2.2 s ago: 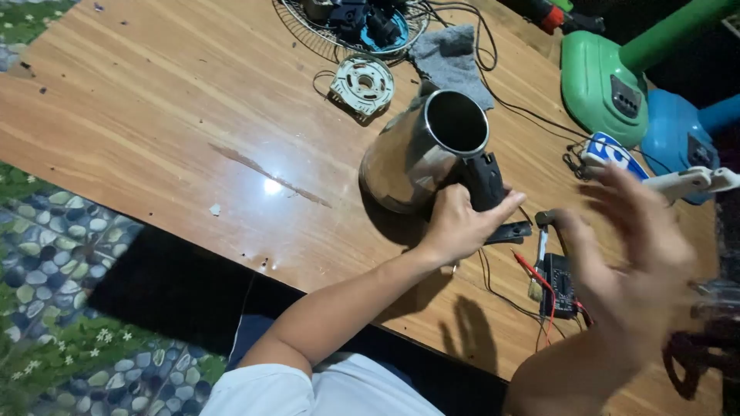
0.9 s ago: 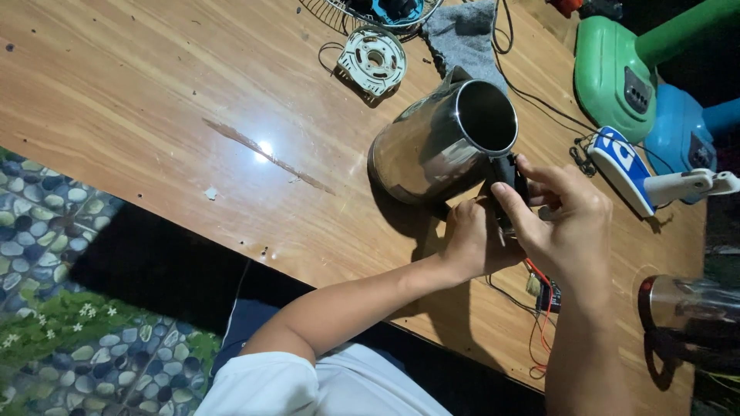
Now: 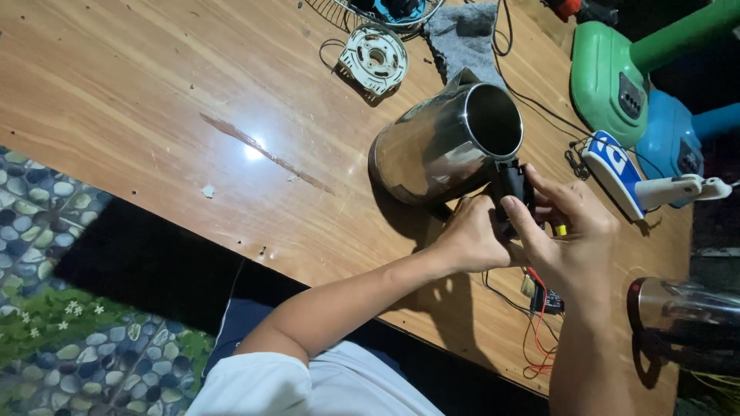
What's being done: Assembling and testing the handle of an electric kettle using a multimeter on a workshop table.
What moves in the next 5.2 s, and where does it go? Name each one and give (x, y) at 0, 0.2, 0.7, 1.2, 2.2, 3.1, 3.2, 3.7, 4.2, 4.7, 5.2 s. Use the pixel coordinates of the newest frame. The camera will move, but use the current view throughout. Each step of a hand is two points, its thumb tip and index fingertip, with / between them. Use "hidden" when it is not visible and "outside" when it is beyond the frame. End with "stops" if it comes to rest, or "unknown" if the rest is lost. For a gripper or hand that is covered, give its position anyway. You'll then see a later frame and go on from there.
left hand: (518, 250)/(512, 226) (533, 245)/(528, 225) (514, 253)/(510, 234) (527, 252)/(512, 222) (524, 253)/(509, 223) (525, 248)/(525, 221) (527, 249)/(526, 219) (523, 250)/(511, 218) (521, 224)/(505, 219) (510, 221)/(499, 224) (515, 218)/(505, 224)
right hand: (508, 204)/(529, 168) (506, 206)/(524, 170) (504, 206)/(530, 172) (505, 203)/(527, 169) (503, 202)/(526, 166) (498, 200)/(520, 166) (498, 198)/(520, 165) (498, 191)/(520, 167) (501, 195)/(524, 166) (518, 197)/(534, 161) (526, 182)/(540, 156)

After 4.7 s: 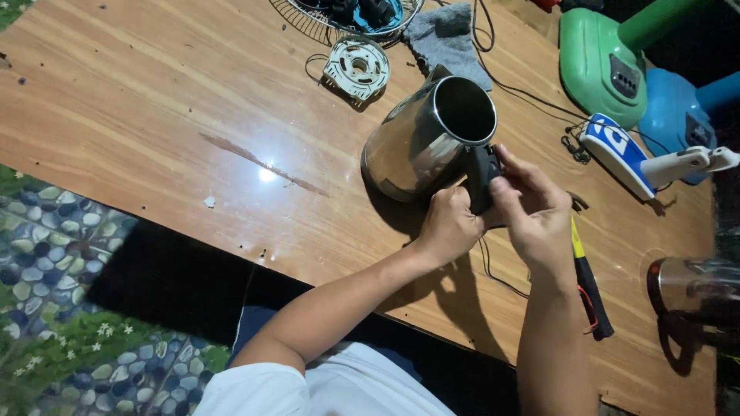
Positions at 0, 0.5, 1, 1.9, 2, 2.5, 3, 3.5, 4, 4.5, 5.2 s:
left hand: (491, 207)/(481, 211) (494, 203)/(486, 210) (493, 218)/(480, 218) (504, 237)/(481, 220) (506, 234)/(484, 224) (492, 245)/(473, 233) (489, 219)/(474, 225) (493, 225)/(478, 217) (479, 234)/(471, 220) (521, 173)/(508, 198) (505, 202)/(486, 204)
right hand: (489, 181)/(500, 145) (493, 166)/(503, 140) (470, 187)/(493, 159) (466, 187)/(487, 160) (466, 186)/(488, 159) (466, 179)/(485, 154) (465, 197)/(478, 160) (471, 205)/(480, 162) (469, 203)/(481, 159) (473, 215)/(491, 155) (486, 243)/(507, 175)

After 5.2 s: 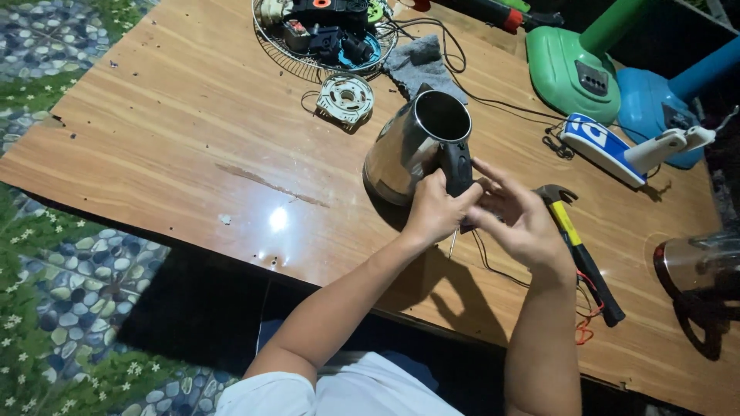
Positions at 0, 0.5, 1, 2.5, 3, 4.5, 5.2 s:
left hand: (483, 184)/(468, 191) (459, 189)/(460, 191) (459, 183)/(457, 197) (466, 231)/(444, 202) (471, 240)/(447, 214) (461, 209)/(449, 209) (463, 197)/(450, 214)
right hand: (466, 218)/(473, 156) (457, 156)/(463, 140) (443, 174)/(468, 143) (447, 193)/(465, 156) (447, 181)/(462, 152) (448, 181)/(457, 146) (444, 183)/(457, 147)

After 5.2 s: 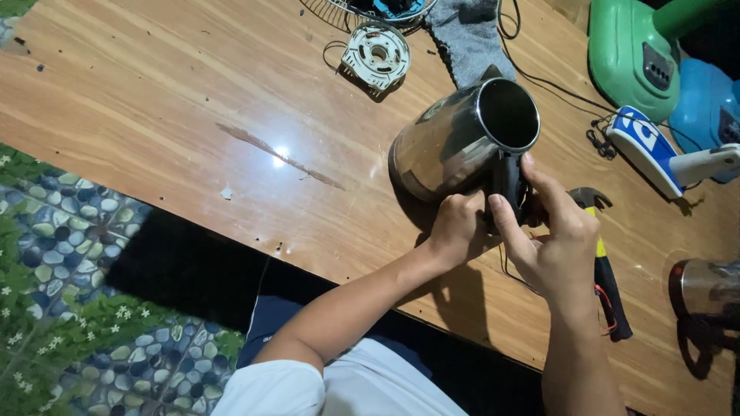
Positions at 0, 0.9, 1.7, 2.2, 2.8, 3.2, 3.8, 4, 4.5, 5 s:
left hand: (508, 209)/(486, 223) (518, 251)/(503, 215) (517, 215)/(512, 216) (534, 209)/(508, 216) (505, 233)/(485, 232) (478, 218)/(481, 144) (515, 72)/(513, 91) (511, 71)/(508, 89) (528, 72)/(512, 91) (524, 69)/(511, 90)
right hand: (495, 197)/(521, 157) (496, 194)/(519, 156) (505, 205)/(523, 157) (524, 164)/(517, 148) (488, 187)/(522, 158) (508, 195)/(536, 166) (516, 183)/(529, 179) (514, 185)/(529, 185) (519, 185)/(539, 181) (515, 183)/(537, 179)

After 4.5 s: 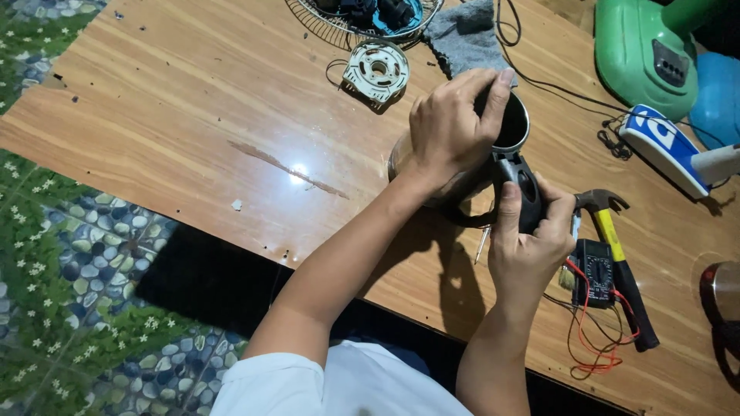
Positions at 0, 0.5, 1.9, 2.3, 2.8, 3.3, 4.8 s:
stainless steel electric kettle with black handle: (465, 149) (463, 147) (465, 142) (467, 142) (468, 141) (471, 138) (474, 169)
left hand: (507, 79)/(501, 97) (504, 76)/(499, 96) (504, 72)/(497, 93) (506, 72)/(500, 88) (511, 75)/(504, 74) (506, 67)/(495, 91) (507, 79)/(492, 106)
right hand: (511, 187)/(534, 183) (507, 186)/(532, 182) (506, 184)/(538, 164) (505, 182)/(534, 163) (502, 183)/(531, 166) (502, 180)/(534, 159) (506, 186)/(537, 169)

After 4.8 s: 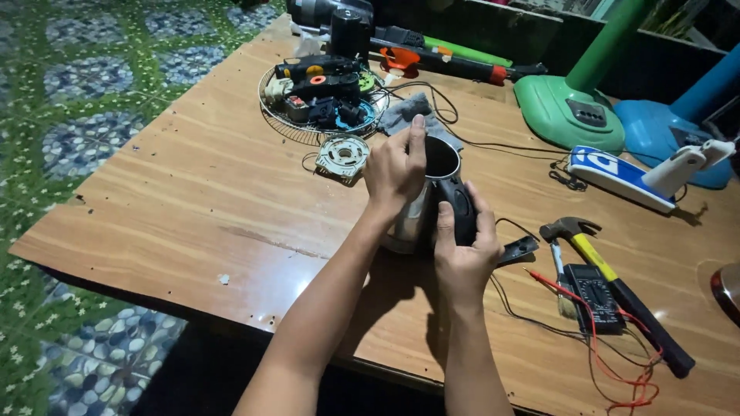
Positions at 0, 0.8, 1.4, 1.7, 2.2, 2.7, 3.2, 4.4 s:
stainless steel electric kettle with black handle: (420, 196) (423, 194) (423, 182) (421, 174) stops
left hand: (419, 119)/(424, 149) (431, 152)/(426, 175) (441, 145)/(428, 176) (437, 141)/(422, 179) (437, 142)/(423, 183) (435, 140)/(421, 179) (436, 142)/(421, 180) (438, 140)/(426, 176)

